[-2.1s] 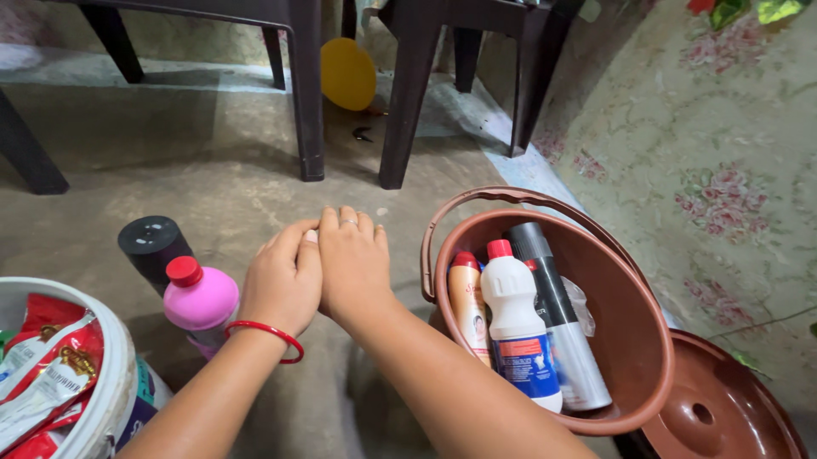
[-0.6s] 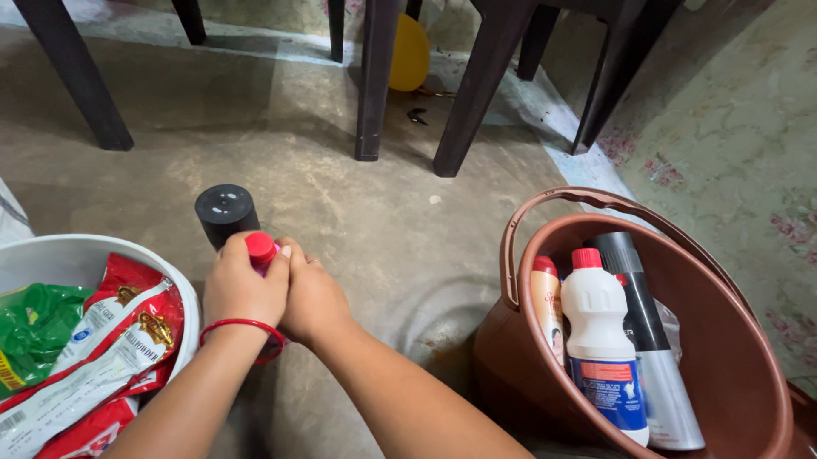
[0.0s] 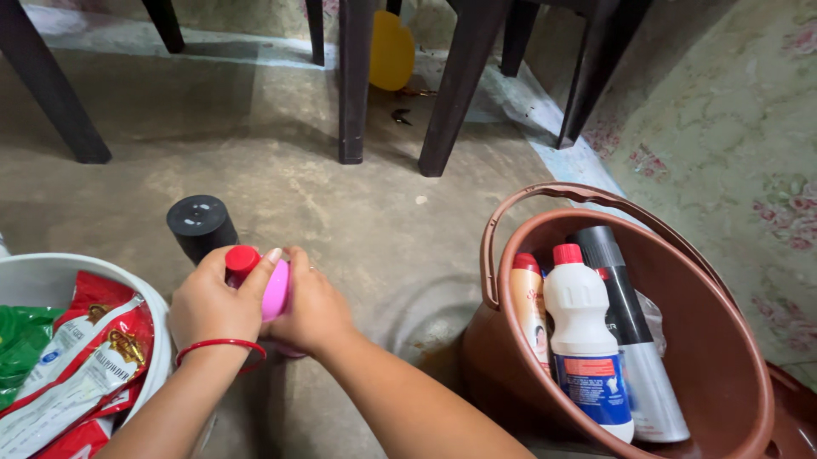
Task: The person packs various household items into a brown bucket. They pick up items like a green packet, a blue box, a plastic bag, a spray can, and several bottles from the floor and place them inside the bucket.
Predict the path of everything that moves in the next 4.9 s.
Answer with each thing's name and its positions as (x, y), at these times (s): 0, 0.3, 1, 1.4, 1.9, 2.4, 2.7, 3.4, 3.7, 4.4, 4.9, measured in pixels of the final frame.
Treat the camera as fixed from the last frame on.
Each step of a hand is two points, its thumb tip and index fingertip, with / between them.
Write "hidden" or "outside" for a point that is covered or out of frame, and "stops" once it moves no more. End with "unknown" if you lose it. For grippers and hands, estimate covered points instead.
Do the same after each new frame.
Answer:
pink bottle with red cap: (271, 296) (294, 286) (364, 235) (443, 214) (581, 219) (652, 237) (662, 255) (664, 297) (658, 300) (634, 289) (639, 289)
left hand: (276, 255)/(249, 262) (297, 245)/(277, 248) (268, 146)/(280, 165) (335, 92)/(352, 125) (511, 80)/(509, 115) (603, 100)/(599, 130) (617, 134)/(613, 165) (631, 222)/(599, 194) (623, 230)/(596, 190) (609, 258)/(578, 211) (608, 258)/(581, 222)
right hand: (254, 329)/(291, 249) (285, 319)/(302, 241) (320, 280)/(332, 162) (382, 258)/(419, 123) (505, 250)/(591, 120) (576, 262)/(682, 144) (598, 282)/(687, 176) (633, 310)/(687, 226) (627, 313)/(676, 229) (625, 278)/(648, 226) (612, 267)/(662, 235)

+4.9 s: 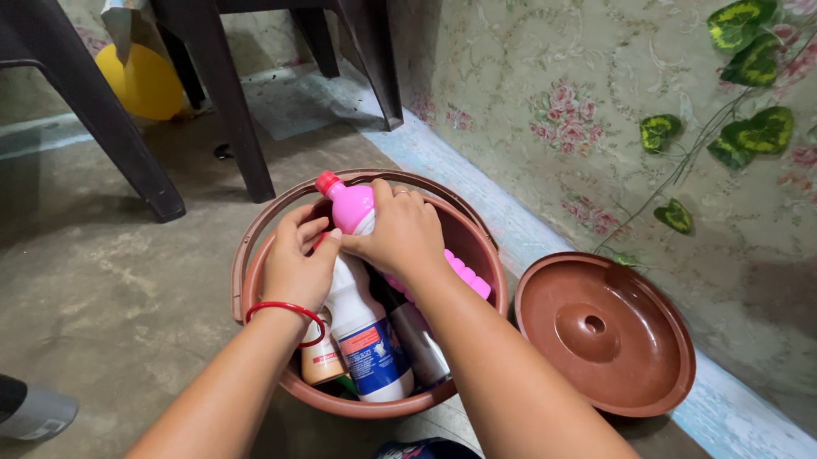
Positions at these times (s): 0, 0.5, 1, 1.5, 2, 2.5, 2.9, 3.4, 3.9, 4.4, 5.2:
pink bottle with red cap: (402, 245) (426, 245) (409, 251) stops
black and silver spray can: (8, 402) (8, 402) (8, 402) (8, 402) (8, 402) (8, 402) (8, 402) outside outside outside outside
left hand: (338, 233)/(313, 208) (297, 246)/(287, 229) (238, 251)/(240, 232) (145, 290)/(151, 268) (31, 345)/(28, 309) outside outside outside outside outside outside
right hand: (335, 242)/(378, 195) (326, 247)/(362, 178) (244, 255)/(259, 201) (138, 312)/(132, 259) (34, 370)/(5, 304) outside outside outside outside outside outside

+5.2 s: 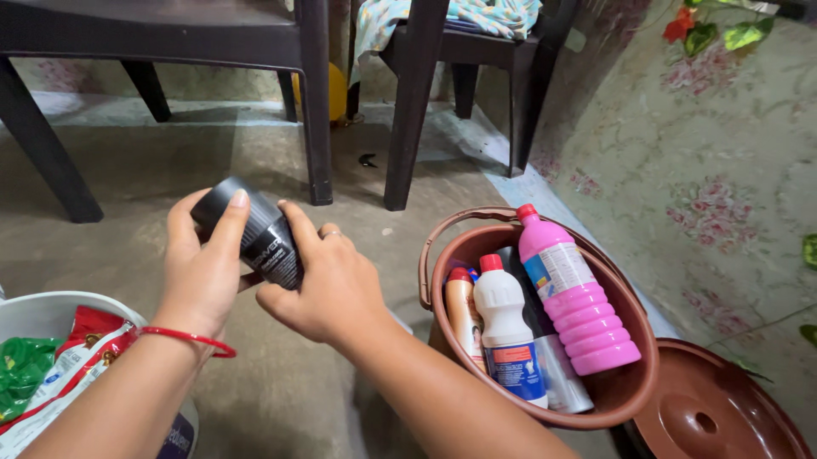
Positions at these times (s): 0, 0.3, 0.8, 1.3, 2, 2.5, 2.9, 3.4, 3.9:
black and silver spray can: (283, 259) (329, 248) (408, 261) (451, 281) (493, 287) (497, 288) (494, 297) (496, 304) (490, 299)
left hand: (238, 200)/(222, 196) (276, 184)/(265, 189) (369, 204)/(351, 208) (424, 227)/(394, 219) (474, 273)/(421, 235) (464, 275)/(440, 244) (452, 304)/(450, 285) (432, 351)/(432, 323) (334, 388)/(324, 335)
right hand: (267, 291)/(289, 200) (311, 284)/(330, 187) (392, 292)/(405, 208) (418, 300)/(450, 244) (463, 276)/(492, 261) (458, 274)/(497, 236) (457, 296)/(478, 236) (440, 311)/(460, 260) (343, 374)/(357, 299)

